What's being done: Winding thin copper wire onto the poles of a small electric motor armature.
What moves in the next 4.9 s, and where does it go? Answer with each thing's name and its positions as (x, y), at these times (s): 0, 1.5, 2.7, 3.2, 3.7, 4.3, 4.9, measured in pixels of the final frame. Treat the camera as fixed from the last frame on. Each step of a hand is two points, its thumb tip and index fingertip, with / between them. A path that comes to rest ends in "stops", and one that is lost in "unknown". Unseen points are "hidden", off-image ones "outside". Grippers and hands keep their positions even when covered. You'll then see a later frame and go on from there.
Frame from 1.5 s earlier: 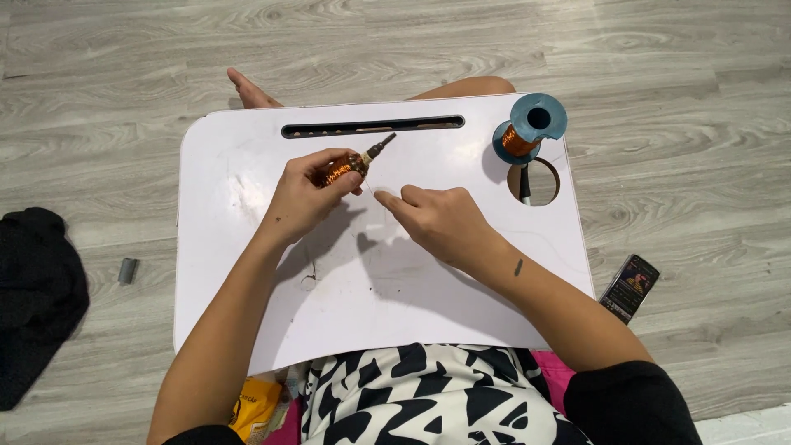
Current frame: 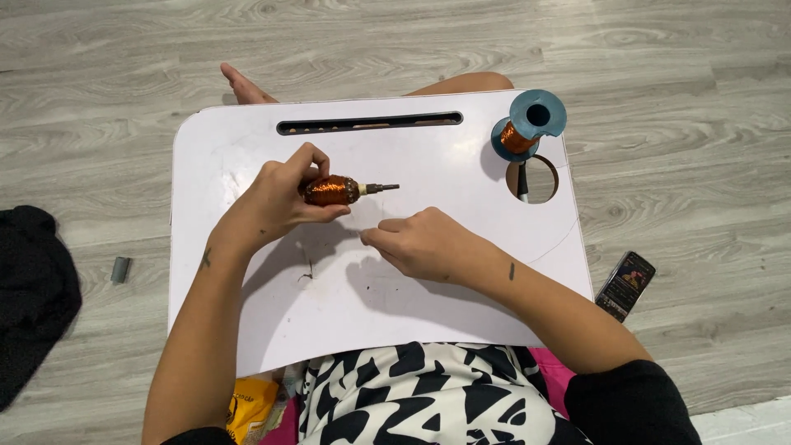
copper-wound motor armature: (334, 190) (383, 228) (359, 207) (373, 214) (366, 207) (389, 232) (350, 184)
left hand: (343, 209)/(321, 175) (389, 244)/(378, 216) (368, 236)/(347, 200) (382, 235)/(360, 206) (375, 218)/(353, 202) (405, 249)/(391, 220) (352, 179)/(371, 163)
right hand: (378, 239)/(371, 238) (401, 197)/(393, 200) (388, 240)/(389, 241) (410, 240)/(414, 246) (416, 238)/(415, 247) (408, 228)/(393, 236) (431, 203)/(428, 209)

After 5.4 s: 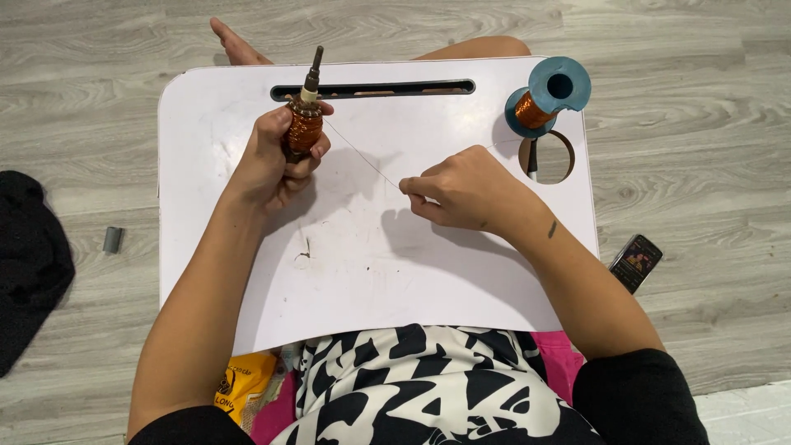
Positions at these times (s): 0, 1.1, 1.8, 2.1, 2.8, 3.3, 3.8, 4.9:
copper-wound motor armature: (304, 126) (409, 223) (374, 175) (376, 187) (377, 196) (393, 203) (385, 196) (365, 178)
blue spool of copper wire: (544, 99) (544, 99) (544, 99) (544, 99) (544, 99) (544, 99) (544, 99) (514, 125)
left hand: (287, 104)/(328, 104) (419, 242)/(411, 202) (388, 194)/(385, 158) (382, 207)/(388, 177) (388, 219)/(395, 187) (404, 234)/(393, 187) (404, 219)/(403, 186) (396, 199)/(370, 158)
right hand: (418, 188)/(417, 192) (419, 164)/(407, 171) (398, 202)/(402, 203) (394, 197)/(396, 199) (393, 193)/(390, 194) (402, 183)/(397, 188) (393, 196)/(390, 200) (390, 179)/(383, 180)

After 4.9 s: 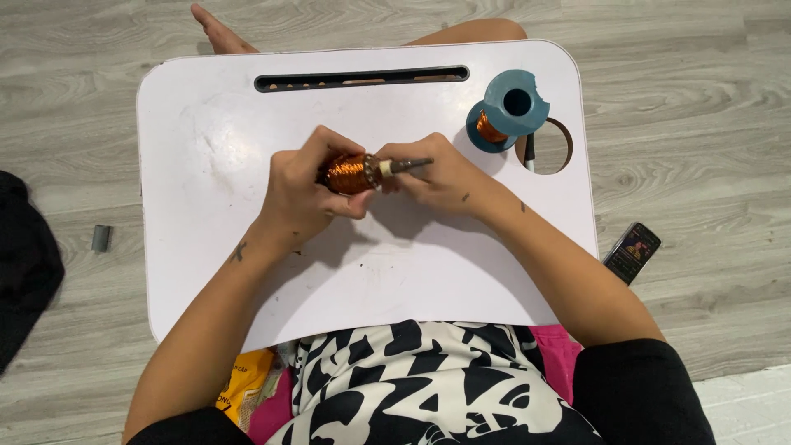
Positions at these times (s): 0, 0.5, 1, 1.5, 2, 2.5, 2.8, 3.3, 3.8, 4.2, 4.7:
copper-wound motor armature: (352, 173) (334, 152) (352, 173) (351, 173) (376, 199) (376, 209) (339, 159) (332, 137) (276, 100) (144, 50) outside
blue spool of copper wire: (504, 115) (461, 130) (456, 131) (456, 131) (456, 131) (456, 131) (456, 131) (456, 131) (447, 137) (475, 129) (540, 83)
left hand: (385, 193)/(357, 152) (353, 165)/(335, 135) (359, 191)/(357, 157) (358, 188)/(358, 159) (385, 226)/(373, 184) (397, 235)/(376, 177) (367, 178)/(354, 142) (354, 150)/(334, 121) (298, 102)/(290, 87) (165, 41)/(149, 36) outside
right hand: (379, 173)/(372, 174) (375, 198)/(372, 199) (382, 176)/(373, 184) (382, 176)/(369, 184) (379, 165)/(371, 171) (388, 163)/(373, 162) (377, 176)/(373, 176) (378, 180)/(373, 174) (437, 119)/(462, 154) (471, 92)/(505, 152) (531, 56)/(555, 96)

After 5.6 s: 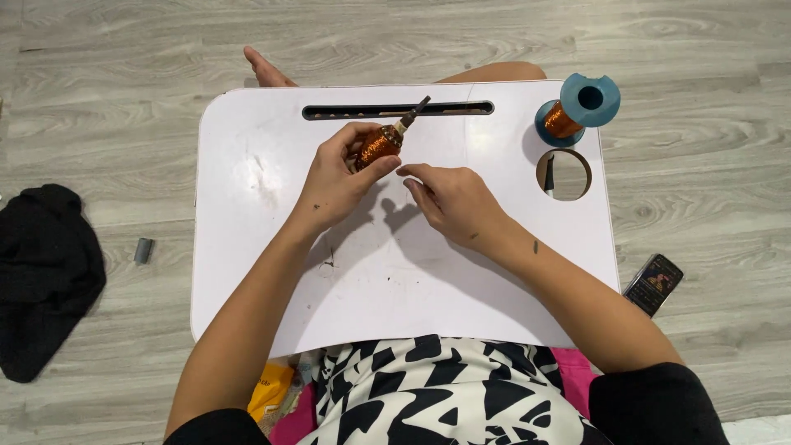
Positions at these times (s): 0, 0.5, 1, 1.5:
copper-wound motor armature: (381, 146) (408, 186) (408, 176) (347, 127)
left hand: (400, 160)/(387, 130) (402, 204)/(410, 162) (402, 193)/(415, 149) (352, 145)/(340, 112)
right hand: (410, 180)/(401, 169) (433, 172)/(425, 174) (436, 174)/(426, 172) (421, 197)/(422, 197)

